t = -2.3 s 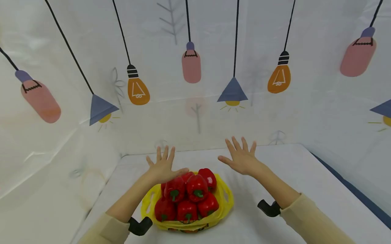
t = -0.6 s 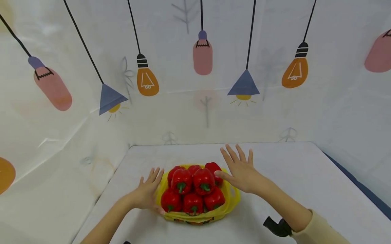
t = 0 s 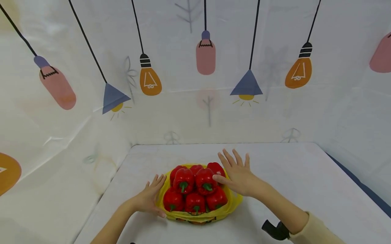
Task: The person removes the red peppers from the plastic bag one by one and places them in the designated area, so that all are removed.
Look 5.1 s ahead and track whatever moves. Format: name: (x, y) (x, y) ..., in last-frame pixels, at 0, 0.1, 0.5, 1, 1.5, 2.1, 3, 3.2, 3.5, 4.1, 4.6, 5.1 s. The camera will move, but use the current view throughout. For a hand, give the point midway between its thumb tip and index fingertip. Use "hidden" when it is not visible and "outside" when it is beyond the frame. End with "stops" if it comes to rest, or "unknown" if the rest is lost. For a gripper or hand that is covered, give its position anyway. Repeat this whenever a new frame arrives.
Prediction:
red bell pepper: (206, 182) (206, 182) (206, 182) (206, 182) (204, 181) (205, 180) (212, 168) (218, 167) (226, 164) (242, 161) (262, 157) (275, 155)
right hand: (217, 167) (216, 168) (213, 170) (205, 169) (199, 177) (199, 181) (208, 171) (214, 169) (223, 167) (239, 164) (260, 160) (274, 157)

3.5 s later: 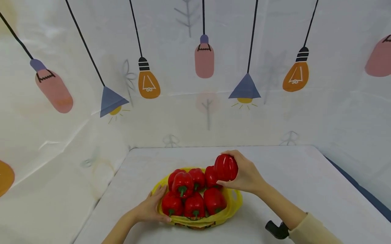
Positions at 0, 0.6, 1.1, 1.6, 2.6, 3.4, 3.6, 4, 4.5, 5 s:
red bell pepper: (226, 167) (242, 164) (262, 160) (275, 158) (251, 167) stops
right hand: (222, 171) (239, 167) (259, 163) (273, 160) (249, 168) (244, 168) (243, 167) (248, 165) (252, 160) (241, 161)

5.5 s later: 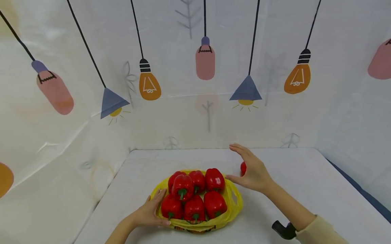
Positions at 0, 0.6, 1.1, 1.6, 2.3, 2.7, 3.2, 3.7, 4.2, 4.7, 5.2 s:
red bell pepper: (183, 188) (183, 188) (183, 188) (183, 188) (182, 186) (183, 186) (185, 181) (195, 177) (212, 171) (227, 171) (240, 173)
right hand: (229, 165) (210, 167) (188, 175) (178, 179) (177, 183) (177, 184) (179, 181) (189, 178) (207, 173) (222, 172) (233, 174)

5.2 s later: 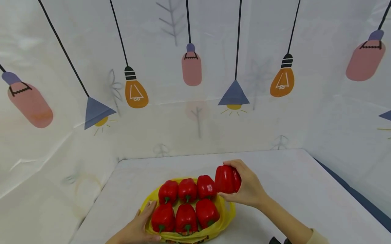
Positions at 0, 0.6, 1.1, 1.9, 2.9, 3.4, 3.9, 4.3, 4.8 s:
red bell pepper: (228, 180) (240, 180) (249, 185) (245, 194) stops
right hand: (223, 180) (236, 182) (245, 188) (240, 196) (243, 183) (232, 180) (219, 185) (209, 188) (196, 197)

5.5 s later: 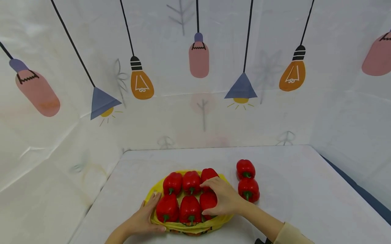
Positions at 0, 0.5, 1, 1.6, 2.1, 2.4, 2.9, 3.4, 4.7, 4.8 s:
red bell pepper: (210, 204) (210, 205) (210, 205) (212, 189) (219, 185) (227, 183) (238, 183) (247, 185) (256, 215) (256, 216)
right hand: (201, 202) (200, 209) (201, 210) (206, 191) (213, 187) (221, 186) (231, 185) (241, 188) (248, 220) (247, 221)

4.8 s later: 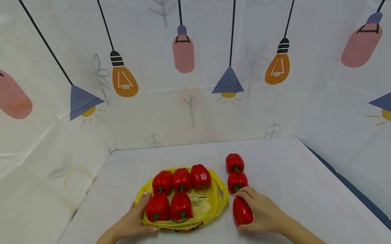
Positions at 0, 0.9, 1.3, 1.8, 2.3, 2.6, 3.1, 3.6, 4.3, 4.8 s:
right hand: (236, 214) (237, 207) (242, 191) (230, 184) (210, 184) (196, 187) (179, 192) (173, 198) (173, 208) (174, 206)

